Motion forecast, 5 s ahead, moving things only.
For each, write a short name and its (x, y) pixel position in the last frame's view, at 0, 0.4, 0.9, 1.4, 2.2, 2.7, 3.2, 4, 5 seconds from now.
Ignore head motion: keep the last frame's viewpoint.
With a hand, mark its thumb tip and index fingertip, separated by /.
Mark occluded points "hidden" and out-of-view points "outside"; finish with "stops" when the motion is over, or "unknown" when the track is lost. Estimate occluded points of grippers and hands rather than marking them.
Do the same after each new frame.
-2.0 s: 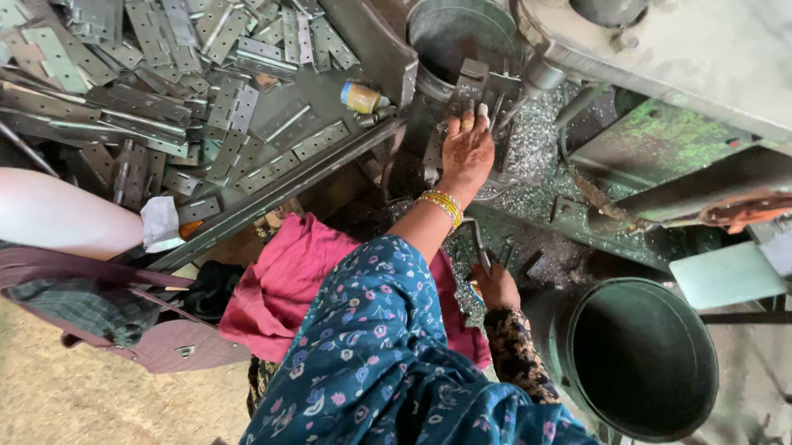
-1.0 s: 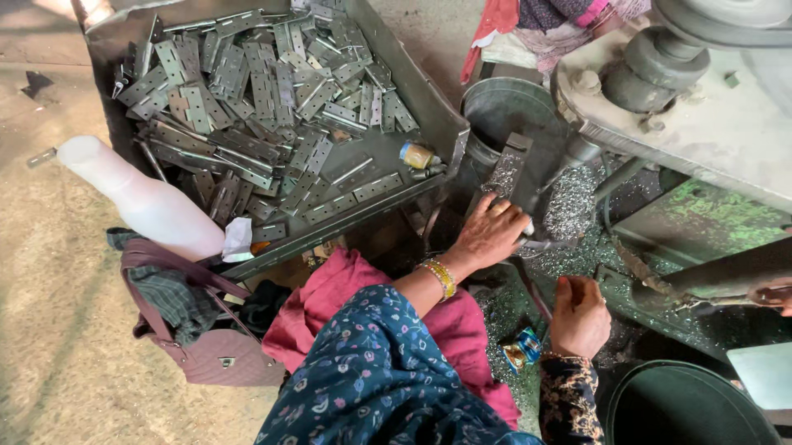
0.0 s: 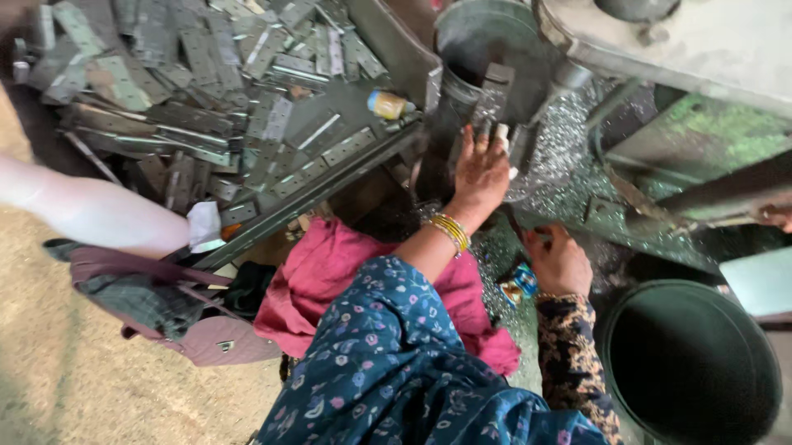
bent metal lever handle: (517, 230) (510, 248) (509, 255) (509, 250) (512, 248) (519, 238) (519, 244) (525, 231) (522, 231)
steel hinge: (510, 146) (513, 144) (516, 138) (516, 130) (520, 112) (522, 103) (525, 95) stops
steel hinge: (349, 147) (349, 147) (349, 147) (349, 147) (349, 147) (349, 147) (349, 147) (359, 130) (330, 123)
left hand: (513, 172)/(503, 142) (512, 164)/(503, 139) (517, 170)/(507, 142) (511, 155)/(510, 137) (512, 135)/(508, 116) (515, 128)/(511, 112) (475, 142)/(470, 123) (361, 140)/(352, 139) (307, 112)/(303, 101)
right hand: (529, 235)/(540, 231) (508, 263)/(514, 263) (503, 265)/(513, 277) (503, 266)/(515, 272) (505, 270)/(509, 270) (517, 260)/(525, 265) (524, 263)/(539, 260) (543, 242)/(551, 248) (533, 248)/(551, 251)

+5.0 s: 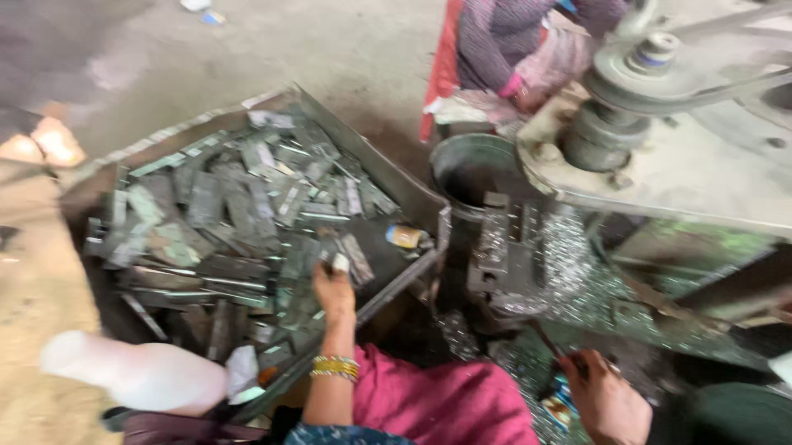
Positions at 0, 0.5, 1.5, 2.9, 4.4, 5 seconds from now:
bent metal lever handle: (548, 342) (546, 339) (546, 342) (594, 363) (545, 327) (550, 332)
steel hinge: (351, 258) (364, 288) (375, 290) (376, 297) (370, 264) (521, 279)
left hand: (330, 250)/(325, 241) (364, 299)/(341, 271) (381, 294)/(374, 277) (376, 339)/(367, 308) (361, 272)/(359, 258) (529, 312)/(531, 288)
right hand: (564, 360)/(582, 360) (558, 358)/(572, 356) (561, 360)/(576, 355) (639, 379)/(649, 378) (563, 342)/(572, 341) (562, 343)/(574, 343)

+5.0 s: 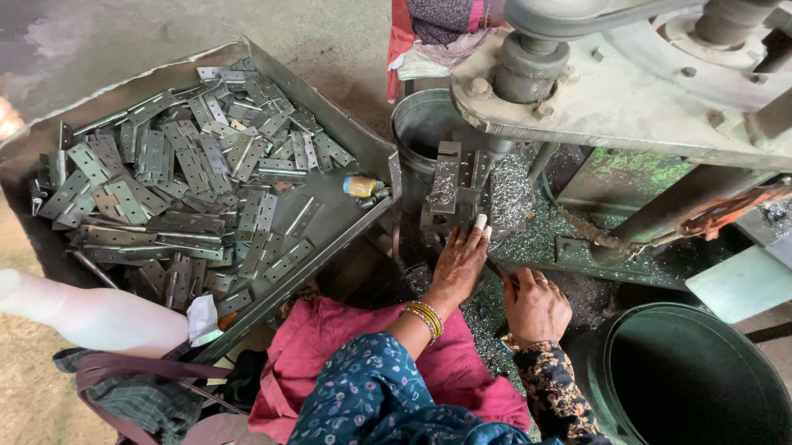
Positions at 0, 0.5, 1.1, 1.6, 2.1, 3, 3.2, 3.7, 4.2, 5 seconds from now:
bent metal lever handle: (497, 269) (497, 270) (522, 292) (561, 325) (545, 311) (510, 283) (504, 278) (497, 274) stops
left hand: (481, 255)/(483, 232) (473, 244)/(463, 220) (365, 232)/(341, 218) (366, 243)/(336, 227) (367, 239)/(322, 223) (341, 224)/(347, 234) (343, 221)/(346, 230) (320, 201)/(336, 214) (227, 148)/(245, 136) (482, 234)/(461, 207)
right hand: (507, 278)/(519, 278) (513, 280)/(522, 282) (548, 306)/(557, 302) (594, 337)/(603, 340) unknown

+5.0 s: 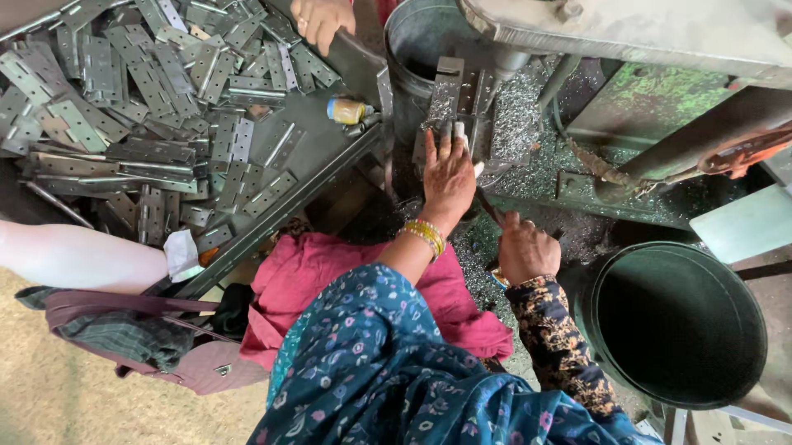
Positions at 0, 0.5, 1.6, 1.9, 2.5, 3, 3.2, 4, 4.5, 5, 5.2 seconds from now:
bent metal lever handle: (490, 210) (489, 231) (491, 244) (489, 212) (497, 214) (499, 220) (491, 236) (490, 234) (495, 220) (492, 231) (487, 239)
steel hinge: (468, 133) (472, 125) (478, 95) (477, 93) (475, 131) (475, 126) (472, 130) (477, 117) (475, 101) (478, 95) (477, 92)
left hand: (481, 164)/(460, 133) (481, 151)/(466, 125) (480, 116)/(473, 97) (483, 124)/(471, 101) (486, 140)/(477, 130) (484, 152)/(470, 145) (479, 155)/(467, 147) (477, 139)/(471, 135) (470, 131)/(465, 126) (474, 119)/(467, 113) (473, 121)/(470, 110)
right hand: (509, 233)/(517, 220) (502, 256)/(511, 248) (487, 262)/(503, 261) (504, 228)/(520, 217) (515, 203)/(521, 203) (494, 231)/(510, 225) (486, 247)/(505, 254) (490, 246)/(507, 260) (492, 246)/(503, 253) (490, 254)/(504, 262) (481, 262)/(495, 268)

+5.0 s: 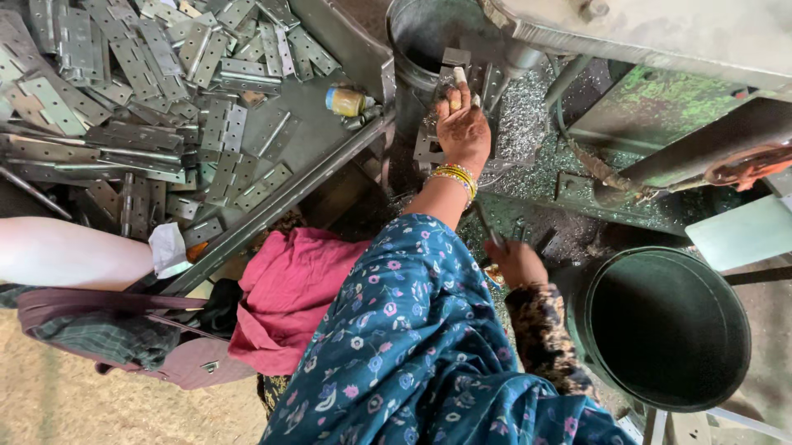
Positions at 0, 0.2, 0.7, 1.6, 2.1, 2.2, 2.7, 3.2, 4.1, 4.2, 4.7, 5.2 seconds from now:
bent metal lever handle: (488, 227) (483, 235) (501, 221) (493, 215) (485, 224) (486, 215) (486, 227) (487, 234) (487, 235) (491, 226) (506, 230) (492, 217)
steel hinge: (276, 135) (276, 135) (277, 118) (475, 143) (478, 133) (478, 131) (481, 114) (482, 107) (484, 88) (484, 90) (486, 115) (478, 126)
left hand: (476, 113)/(469, 106) (475, 115)/(472, 104) (286, 124)/(266, 108) (485, 167)/(471, 146) (479, 150)/(469, 127) (477, 149)/(468, 129) (478, 137)/(470, 117) (477, 137)/(472, 123) (477, 115)/(476, 94) (477, 126)/(474, 102) (505, 131)/(501, 125) (488, 145)/(471, 122)
right hand: (485, 251)/(499, 259) (476, 259)/(489, 264) (522, 205)/(535, 212) (503, 216)/(514, 211) (491, 239)/(502, 249) (494, 237)/(504, 252) (490, 241)/(505, 254) (484, 246)/(497, 255) (479, 252)/(498, 251) (499, 237)/(520, 228) (531, 200)/(544, 198) (508, 217)/(522, 217)

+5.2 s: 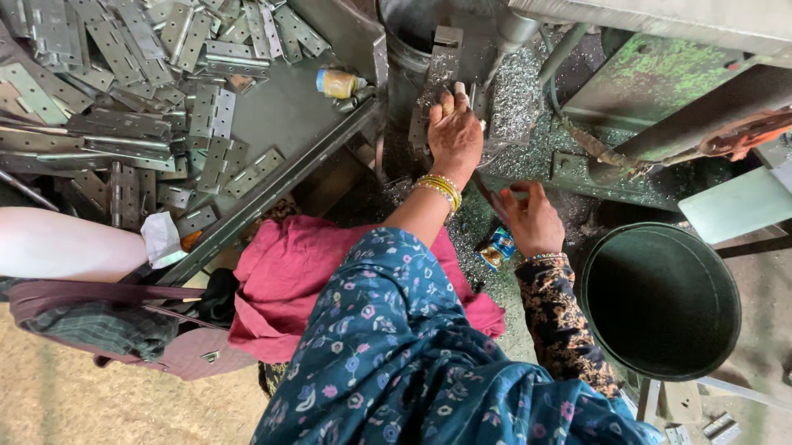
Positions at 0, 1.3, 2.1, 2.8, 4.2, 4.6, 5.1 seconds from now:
bent metal lever handle: (488, 198) (489, 203) (500, 191) (502, 190) (493, 182) (515, 209) (531, 229)
steel hinge: (471, 105) (477, 69) (477, 54) stops
steel hinge: (255, 172) (255, 172) (259, 154) (271, 125) (282, 153) (287, 146) (305, 180)
left hand: (482, 125)/(464, 102) (469, 92)/(464, 76) (261, 161)/(256, 146) (288, 147)/(269, 126) (281, 159)/(263, 140) (326, 190)/(298, 154) (333, 218)/(309, 180)
right hand: (504, 198)/(517, 197) (484, 231)/(499, 238) (536, 169)/(541, 169) (537, 185)/(545, 190) (522, 182)/(529, 185) (552, 207)/(560, 210) (569, 223)/(574, 226)

